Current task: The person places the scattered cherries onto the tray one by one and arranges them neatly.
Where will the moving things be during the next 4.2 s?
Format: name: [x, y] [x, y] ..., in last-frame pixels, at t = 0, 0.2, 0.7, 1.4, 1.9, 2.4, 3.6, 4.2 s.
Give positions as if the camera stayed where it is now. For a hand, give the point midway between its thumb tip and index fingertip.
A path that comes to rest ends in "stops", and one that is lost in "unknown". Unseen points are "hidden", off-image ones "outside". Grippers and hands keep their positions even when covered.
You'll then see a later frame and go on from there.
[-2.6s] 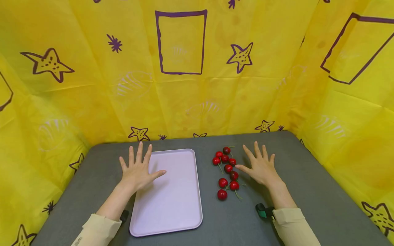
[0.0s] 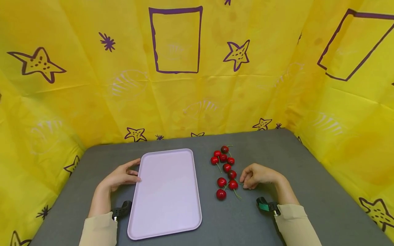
red cherry with green stem: [232, 175] [232, 175] [232, 175] [232, 173] [220, 164] [198, 158] [159, 157] [155, 157]
right hand: [242, 187] [241, 186] [242, 182] [243, 171] [230, 162] [208, 155] [168, 154] [164, 154]

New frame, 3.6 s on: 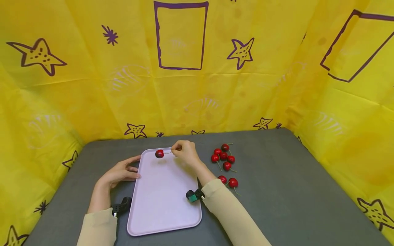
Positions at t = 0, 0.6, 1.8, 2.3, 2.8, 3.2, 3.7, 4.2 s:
right hand: [169, 151] [165, 151] [165, 153] [168, 147] [178, 136] [193, 129] [213, 135] [230, 143]

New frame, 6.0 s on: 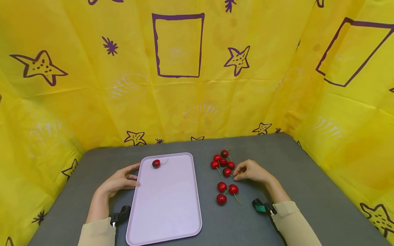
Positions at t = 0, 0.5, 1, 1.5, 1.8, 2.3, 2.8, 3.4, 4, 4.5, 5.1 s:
red cherry with green stem: [227, 172] [227, 172] [227, 173] [227, 172] [227, 172] [222, 168] [218, 166] [207, 159] [190, 158] [173, 160] [161, 164]
right hand: [233, 179] [232, 180] [233, 180] [233, 178] [233, 177] [228, 173] [225, 171] [214, 165] [197, 163] [180, 164] [167, 168]

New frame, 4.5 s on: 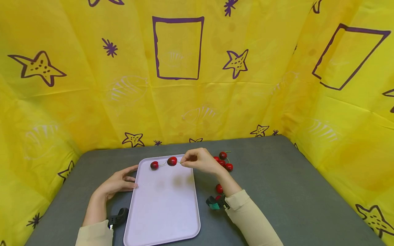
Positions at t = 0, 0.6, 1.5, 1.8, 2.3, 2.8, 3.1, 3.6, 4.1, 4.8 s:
red cherry with green stem: [172, 161] [160, 165] [153, 172] [153, 174] stops
right hand: [179, 166] [166, 169] [158, 175] [158, 176] [158, 177] [159, 176] [159, 176] [158, 176] [158, 175] [167, 155]

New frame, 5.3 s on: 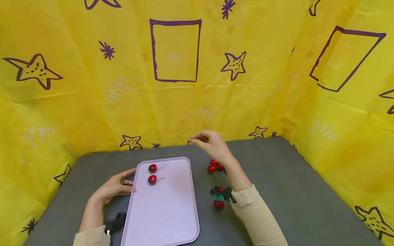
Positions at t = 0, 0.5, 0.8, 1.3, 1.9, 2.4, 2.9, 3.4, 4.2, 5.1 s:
right hand: [188, 142] [212, 145] [223, 152] [232, 173] [237, 203] [240, 210] [239, 213] [239, 212] [237, 203] [228, 197]

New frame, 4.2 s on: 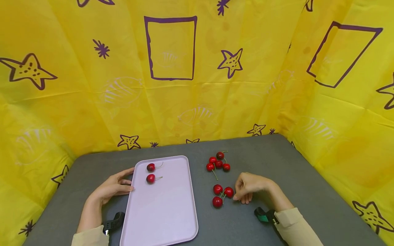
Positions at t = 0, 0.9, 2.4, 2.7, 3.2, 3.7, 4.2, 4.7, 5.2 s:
red cherry with green stem: [228, 192] [228, 192] [227, 172] [221, 167] [204, 161] [182, 163] [161, 173] [156, 178] [153, 185]
right hand: [235, 201] [227, 195] [225, 175] [219, 169] [199, 161] [177, 163] [158, 173] [151, 179] [149, 186]

